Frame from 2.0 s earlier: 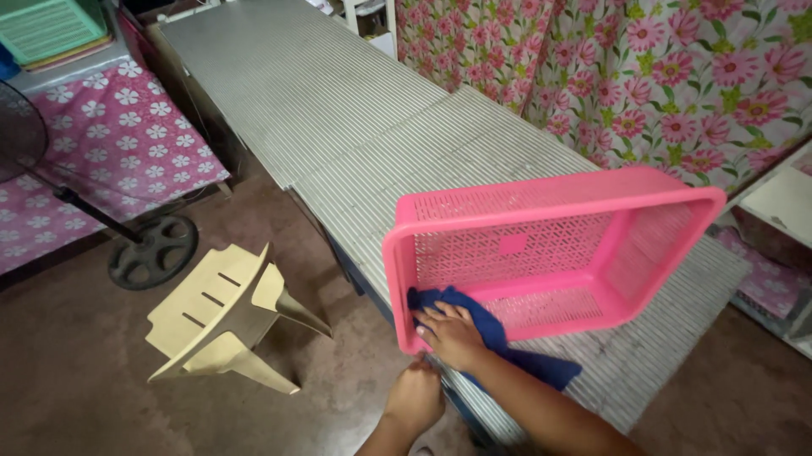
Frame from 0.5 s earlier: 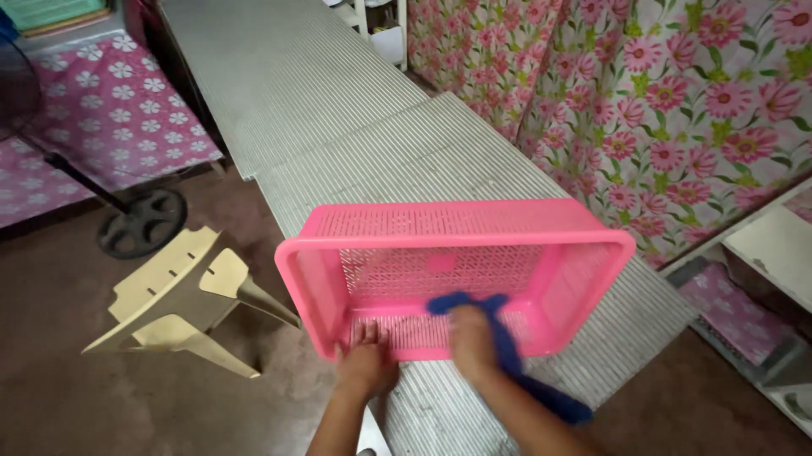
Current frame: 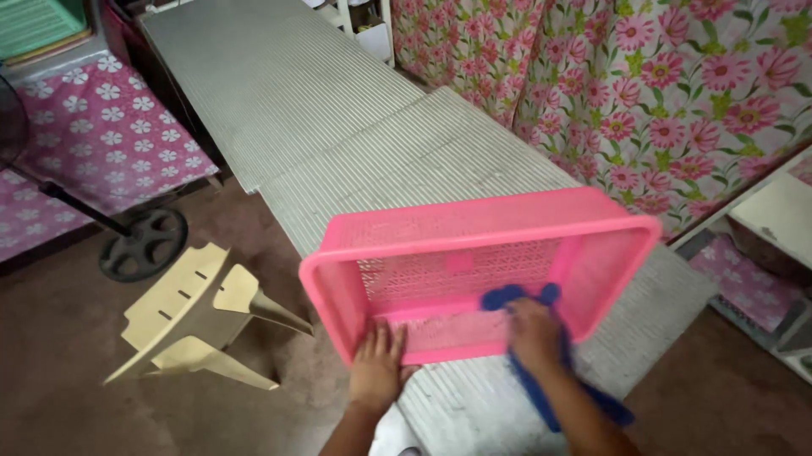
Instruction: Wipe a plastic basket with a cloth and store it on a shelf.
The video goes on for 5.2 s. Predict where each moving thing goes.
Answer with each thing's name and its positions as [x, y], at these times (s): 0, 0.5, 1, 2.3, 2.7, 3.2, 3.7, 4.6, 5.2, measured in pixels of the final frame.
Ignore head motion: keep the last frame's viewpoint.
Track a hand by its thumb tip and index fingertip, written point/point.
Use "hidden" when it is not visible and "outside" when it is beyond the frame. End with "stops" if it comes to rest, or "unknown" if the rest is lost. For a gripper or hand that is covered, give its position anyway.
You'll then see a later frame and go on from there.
pink plastic basket: [472, 272] [514, 274] [490, 253] [455, 247] [456, 246] [455, 243] [462, 244] [480, 252] [497, 258]
blue cloth: [548, 350] [497, 356] [523, 383] [550, 328] [551, 350] [500, 355] [442, 350] [532, 382] [610, 318]
left hand: [420, 367]/[402, 325] [455, 381]/[433, 353] [473, 360]/[458, 353] [472, 383]/[474, 362] [418, 388]/[412, 359] [420, 383]/[410, 357] [421, 380]/[415, 360] [472, 362]/[465, 339] [528, 340]/[516, 334]
right hand: [513, 317]/[507, 305] [436, 346]/[420, 335] [476, 370]/[472, 341] [519, 335]/[520, 327] [510, 353]/[508, 344] [472, 358]/[452, 345] [422, 362]/[406, 349] [503, 333]/[494, 315] [587, 298]/[588, 294]

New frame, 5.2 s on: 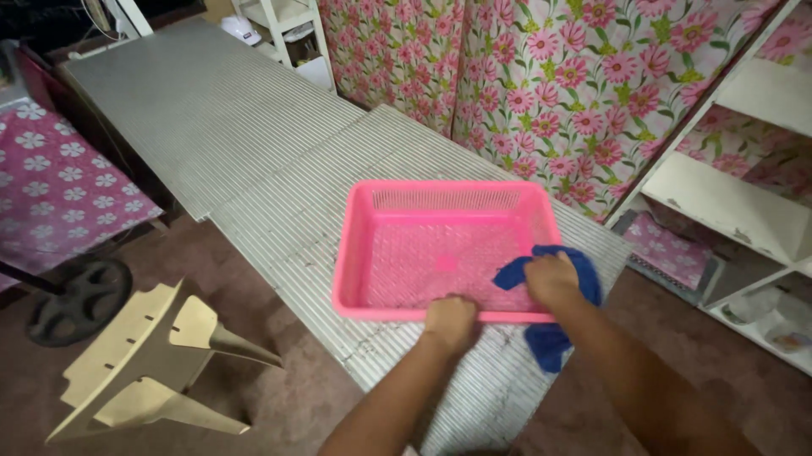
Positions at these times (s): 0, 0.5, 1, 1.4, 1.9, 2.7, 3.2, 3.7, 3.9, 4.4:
pink plastic basket: [448, 251] [475, 273] [483, 285] [479, 280] [489, 280] [479, 276] [465, 272] [442, 269] [419, 268] [372, 290]
blue cloth: [553, 299] [586, 322] [484, 348] [555, 327] [428, 327] [423, 316] [417, 299] [494, 307] [476, 274] [423, 273]
left hand: [479, 323]/[468, 319] [420, 365]/[411, 335] [419, 367]/[411, 335] [406, 372]/[395, 347] [404, 375]/[404, 347] [403, 375]/[394, 343] [418, 339]/[386, 318] [400, 330]/[391, 329] [378, 283]/[340, 272] [385, 348]/[366, 286]
right hand: [532, 282]/[534, 279] [538, 326]/[541, 323] [418, 343]/[421, 341] [516, 342]/[516, 329] [390, 345]/[383, 337] [383, 335]/[370, 329] [401, 346]/[367, 319] [494, 279]/[493, 272] [505, 229]/[504, 222] [429, 303]/[413, 273]

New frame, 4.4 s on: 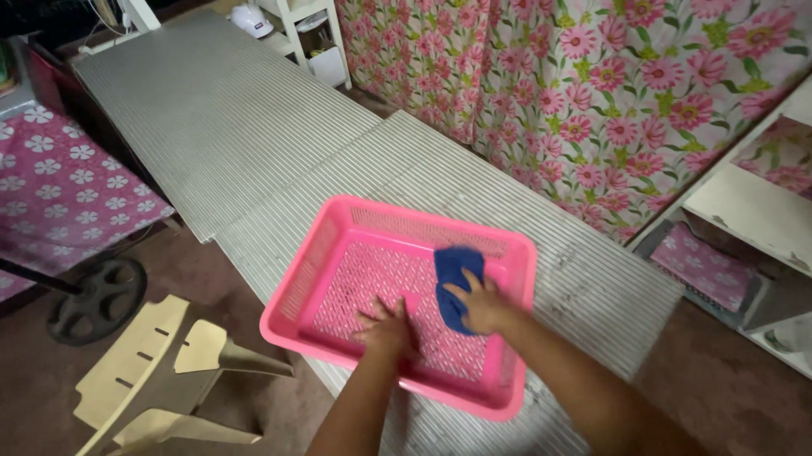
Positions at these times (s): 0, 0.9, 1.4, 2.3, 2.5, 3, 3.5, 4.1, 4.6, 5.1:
pink plastic basket: [406, 304] [414, 322] [418, 325] [437, 316] [439, 318] [435, 311] [434, 311] [442, 315] [433, 303] [424, 270]
blue cloth: [458, 286] [472, 329] [430, 278] [415, 279] [403, 264] [390, 338] [407, 346] [433, 268] [497, 332] [530, 282]
left hand: [421, 367]/[400, 300] [424, 377]/[406, 313] [418, 369]/[408, 316] [393, 328]/[394, 319] [375, 299]/[375, 297] [375, 300]/[371, 287] [374, 303]/[371, 287] [371, 304]/[362, 291] [432, 332]/[427, 328] [530, 396]/[498, 369]
right hand: [465, 319]/[448, 286] [459, 347]/[452, 341] [422, 289]/[413, 279] [409, 298]/[391, 284] [392, 286]/[380, 271] [402, 418]/[386, 413] [369, 356]/[358, 346] [434, 286]/[418, 272] [484, 338]/[476, 313] [535, 295]/[527, 261]

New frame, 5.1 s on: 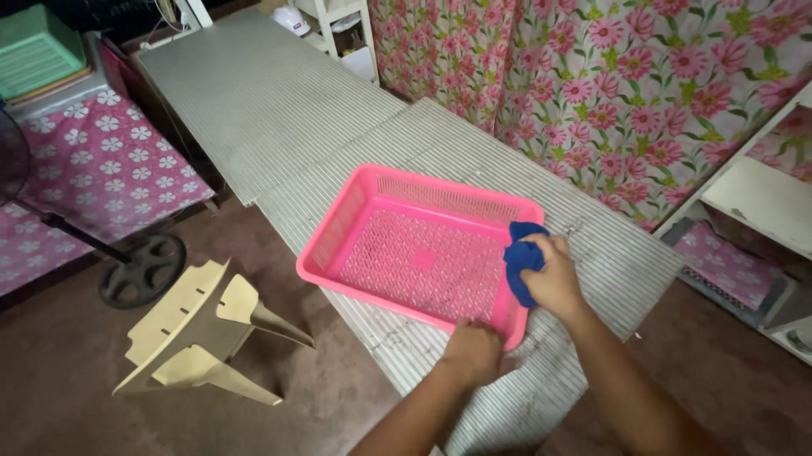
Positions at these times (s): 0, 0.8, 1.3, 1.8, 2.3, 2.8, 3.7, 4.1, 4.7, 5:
pink plastic basket: [425, 253] [419, 260] [440, 126] [432, 244] [421, 259] [435, 255] [431, 259] [430, 260] [432, 260] [437, 263]
blue cloth: [523, 262] [494, 210] [517, 175] [518, 337] [548, 325] [567, 324] [554, 327] [548, 324] [616, 296] [613, 322]
left hand: [522, 366]/[494, 345] [504, 386]/[482, 378] [445, 278]/[438, 236] [415, 313]/[417, 306] [427, 339]/[426, 333] [435, 352]/[432, 327] [443, 354]/[439, 345] [442, 355]/[437, 341] [445, 357]/[440, 343] [448, 369]/[443, 352]
right hand: [528, 274]/[520, 242] [498, 216]/[506, 190] [538, 177]/[537, 159] [532, 327]/[518, 310] [530, 334]/[515, 298] [547, 324]/[548, 318] [563, 310]/[575, 315] [551, 312]/[566, 302] [629, 267]/[625, 272] [540, 312]/[533, 308]

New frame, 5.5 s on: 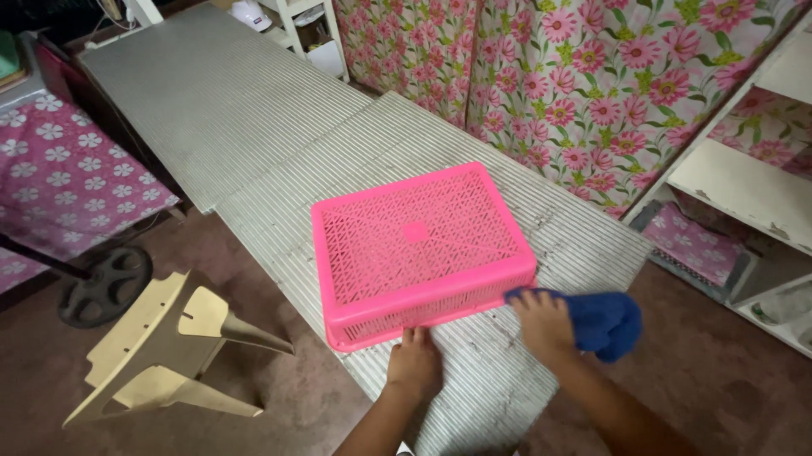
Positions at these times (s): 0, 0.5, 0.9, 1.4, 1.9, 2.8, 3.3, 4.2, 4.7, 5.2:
pink plastic basket: [421, 253] [420, 254] [428, 250] [438, 247] [440, 247] [456, 230] [467, 228] [469, 241] [444, 244] [428, 249]
blue cloth: [589, 320] [573, 326] [561, 333] [561, 341] [550, 341] [556, 325] [529, 351] [543, 363] stops
left hand: [432, 360]/[429, 344] [431, 363]/[429, 347] [433, 366]/[429, 330] [431, 366]/[432, 332] [397, 350]/[395, 347] [436, 358]/[443, 331] [415, 342]/[417, 337] [416, 353]/[415, 339] [452, 362]/[446, 356] [446, 364]/[436, 362]
right hand: [524, 316]/[513, 300] [505, 316]/[498, 306] [507, 328]/[487, 308] [508, 335]/[487, 308] [483, 329]/[471, 318] [529, 298]/[514, 274] [450, 345]/[430, 328] [470, 359]/[442, 343] [515, 326]/[486, 317] [493, 368]/[467, 362]

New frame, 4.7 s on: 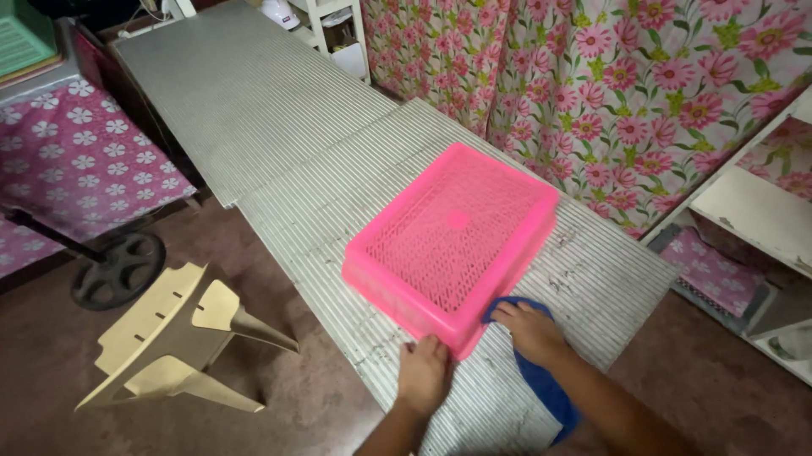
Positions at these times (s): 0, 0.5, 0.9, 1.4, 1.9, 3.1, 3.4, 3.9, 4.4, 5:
pink plastic basket: [452, 243] [436, 248] [415, 232] [413, 234] [411, 235] [444, 223] [446, 226] [428, 233] [418, 230] [422, 247]
blue cloth: [538, 367] [539, 363] [537, 358] [533, 347] [541, 343] [542, 361] [555, 341] [556, 341] [532, 361] [532, 350]
left hand: [454, 361]/[448, 354] [448, 362]/[438, 359] [410, 324]/[405, 318] [422, 341]/[425, 334] [421, 342]/[423, 337] [422, 338]/[418, 320] [442, 340]/[429, 327] [461, 339]/[461, 335] [400, 316]/[396, 295] [426, 339]/[432, 318]
right hand: [518, 329]/[490, 318] [494, 369]/[469, 361] [512, 320]/[492, 311] [472, 322]/[460, 309] [481, 332]/[472, 324] [456, 351]/[446, 348] [511, 331]/[504, 322] [512, 328]/[503, 320] [475, 354]/[446, 332] [516, 293]/[518, 276]

